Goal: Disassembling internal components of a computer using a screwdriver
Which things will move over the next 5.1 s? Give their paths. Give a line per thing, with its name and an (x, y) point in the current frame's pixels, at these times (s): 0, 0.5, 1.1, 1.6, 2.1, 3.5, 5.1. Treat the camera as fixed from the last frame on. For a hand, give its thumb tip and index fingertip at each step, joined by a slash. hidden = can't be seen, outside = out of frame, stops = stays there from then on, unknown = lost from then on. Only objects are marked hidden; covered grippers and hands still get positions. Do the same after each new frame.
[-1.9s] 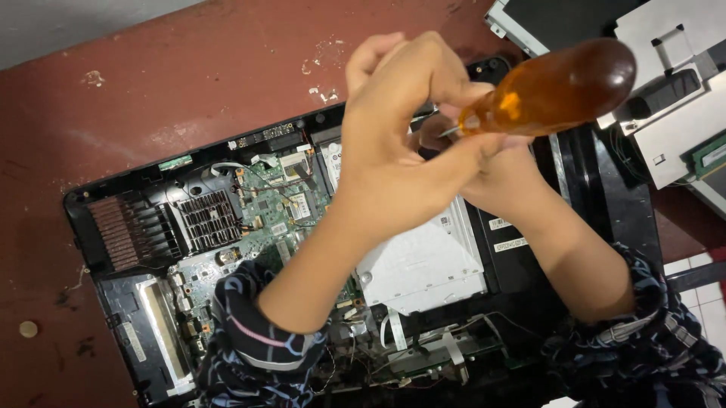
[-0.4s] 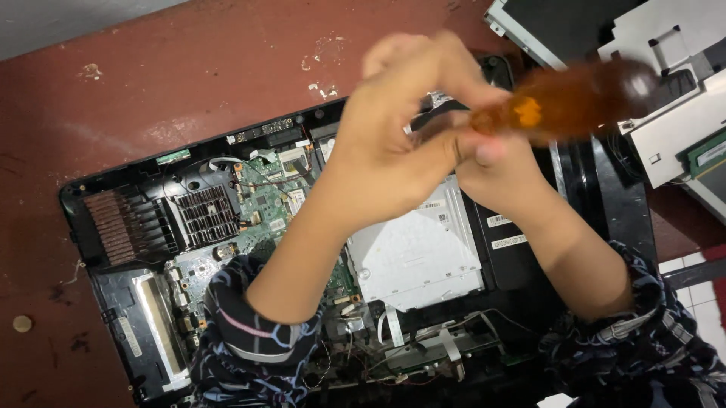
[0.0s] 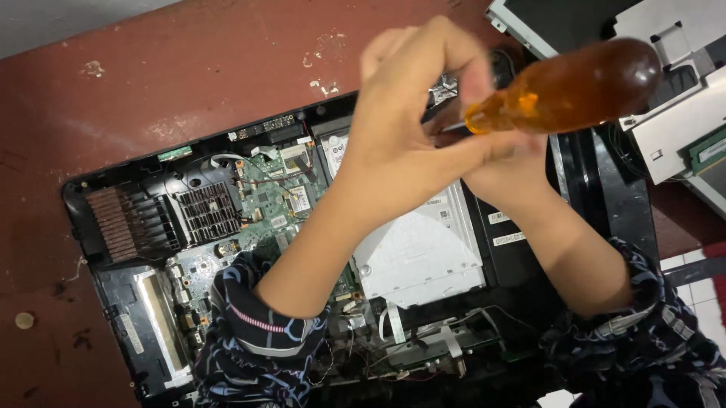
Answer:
screwdriver with amber handle: (522, 104) (515, 81) (522, 108) (540, 85) (538, 77) (539, 84) (534, 171)
left hand: (540, 151)/(471, 105) (511, 112)/(521, 44) (526, 146)/(489, 112) (482, 101)/(544, 62) (482, 124)/(553, 24) (496, 112)/(488, 82) (497, 172)/(508, 141)
right hand: (446, 134)/(447, 129) (468, 149)/(454, 144) (445, 151)/(426, 144) (453, 114)/(457, 124) (460, 127)/(472, 143) (470, 137)/(447, 134) (461, 99)/(464, 115)

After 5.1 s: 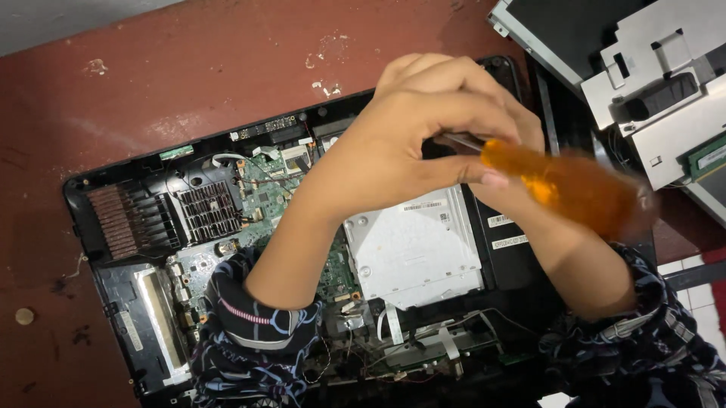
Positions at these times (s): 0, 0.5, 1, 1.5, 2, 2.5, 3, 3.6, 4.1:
screwdriver with amber handle: (535, 177) (543, 96) (546, 72) (540, 81) (549, 98) (534, 70) (563, 92) (600, 62) (606, 60)
small black screw: hidden hidden hidden hidden hidden hidden hidden (459, 130) (489, 125)
left hand: (499, 178)/(510, 147) (486, 124)/(509, 121) (484, 121)/(514, 112) (480, 125)/(504, 116) (500, 143)/(458, 133) (489, 123)/(471, 119) (493, 127)/(488, 124) (433, 105)/(474, 104) (493, 137)/(481, 127)
right hand: (463, 103)/(466, 119) (471, 118)/(471, 140) (459, 123)/(459, 136) (457, 122)/(452, 132) (467, 133)/(476, 154) (461, 124)/(456, 135) (455, 118)/(446, 130) (553, 84)/(546, 82) (575, 73)/(572, 68)

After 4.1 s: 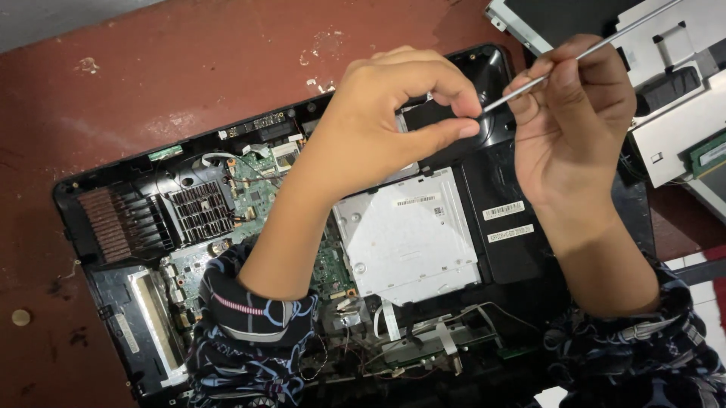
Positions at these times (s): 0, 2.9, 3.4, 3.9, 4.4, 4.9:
screwdriver with amber handle: (590, 51) hidden hidden hidden (570, 93) (553, 73)
small black screw: (475, 117) outside outside hidden hidden hidden
left hand: (480, 129)/(468, 120) outside outside (120, 401)/(77, 377) (136, 361)/(120, 328) (337, 169)/(358, 119)

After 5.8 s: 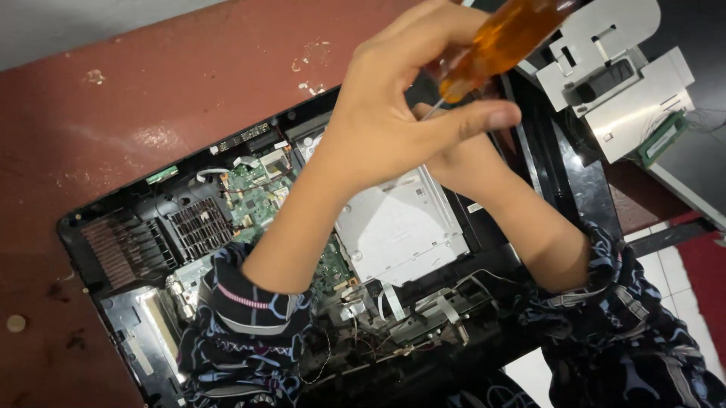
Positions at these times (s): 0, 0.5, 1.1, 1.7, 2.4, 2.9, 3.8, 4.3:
screwdriver with amber handle: (474, 68) (462, 69) (455, 92) (421, 70) (453, 66) (448, 69) (468, 67) (447, 53)
left hand: (508, 101)/(502, 47) (450, 125)/(452, 64) (454, 141)/(475, 102) (441, 112)/(432, 113) (466, 105)/(447, 110) (463, 108)/(442, 112) (439, 97)/(446, 78) (433, 83)/(430, 63)
right hand: (431, 141)/(419, 142) (425, 135)/(428, 145) (425, 139)/(418, 148) (397, 141)/(399, 132) (401, 140)/(412, 140) (399, 141)/(402, 130) (420, 142)/(405, 133) (407, 142)/(398, 131)

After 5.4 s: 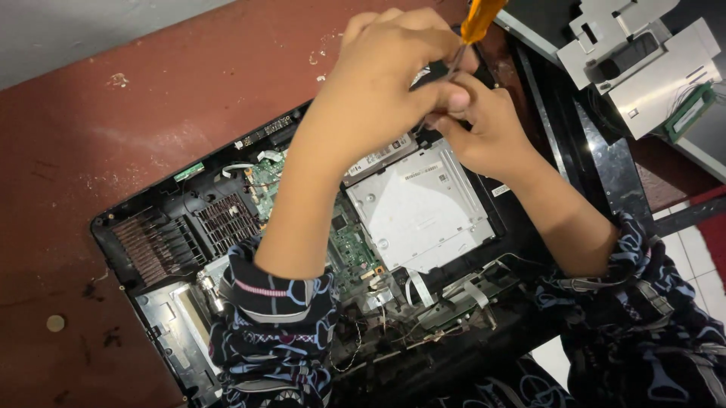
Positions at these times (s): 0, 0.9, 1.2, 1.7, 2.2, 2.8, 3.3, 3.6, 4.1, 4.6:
screwdriver with amber handle: (474, 27) (498, 50) (455, 44) (497, 15) (489, 48) (499, 48) (522, 64) (493, 50) (520, 45) outside
left hand: (457, 97)/(452, 85) (485, 94)/(469, 92) (476, 89)/(445, 88) (485, 90)/(473, 81) (476, 83)/(459, 83) (465, 92)/(450, 84) (469, 97)/(487, 99) (482, 102)/(442, 88) (487, 113)/(465, 86) (422, 107)/(420, 90)
right hand: (436, 120)/(433, 112) (441, 117)/(437, 118) (434, 120)/(422, 107) (447, 115)/(436, 111) (434, 120)/(435, 115) (439, 125)/(439, 122) (446, 115)/(443, 117) (451, 117)/(456, 129) (444, 115)/(440, 114) (476, 72)/(468, 80)

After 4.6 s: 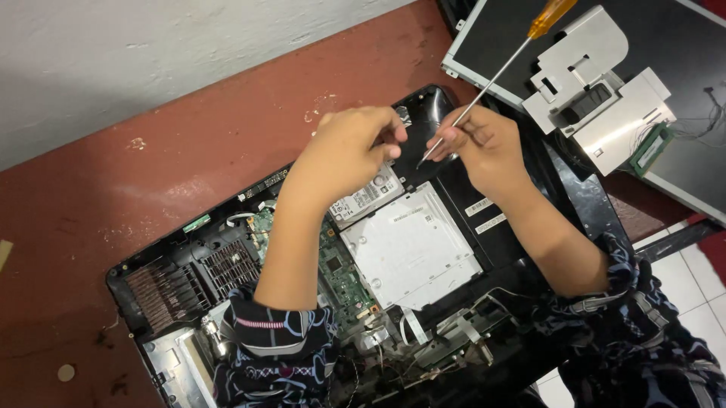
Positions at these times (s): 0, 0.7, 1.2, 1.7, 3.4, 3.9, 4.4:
screwdriver with amber handle: (531, 36) (591, 48) (528, 55) hidden hidden hidden hidden
small black screw: (417, 168) (421, 159) (371, 278) outside outside hidden hidden
left hand: (401, 158)/(398, 144) (421, 172)/(411, 161) (364, 285)/(367, 281) outside outside outside outside
right hand: (446, 127)/(441, 133) (465, 115)/(459, 117) (427, 136)/(429, 137) (435, 118)/(434, 125) unknown

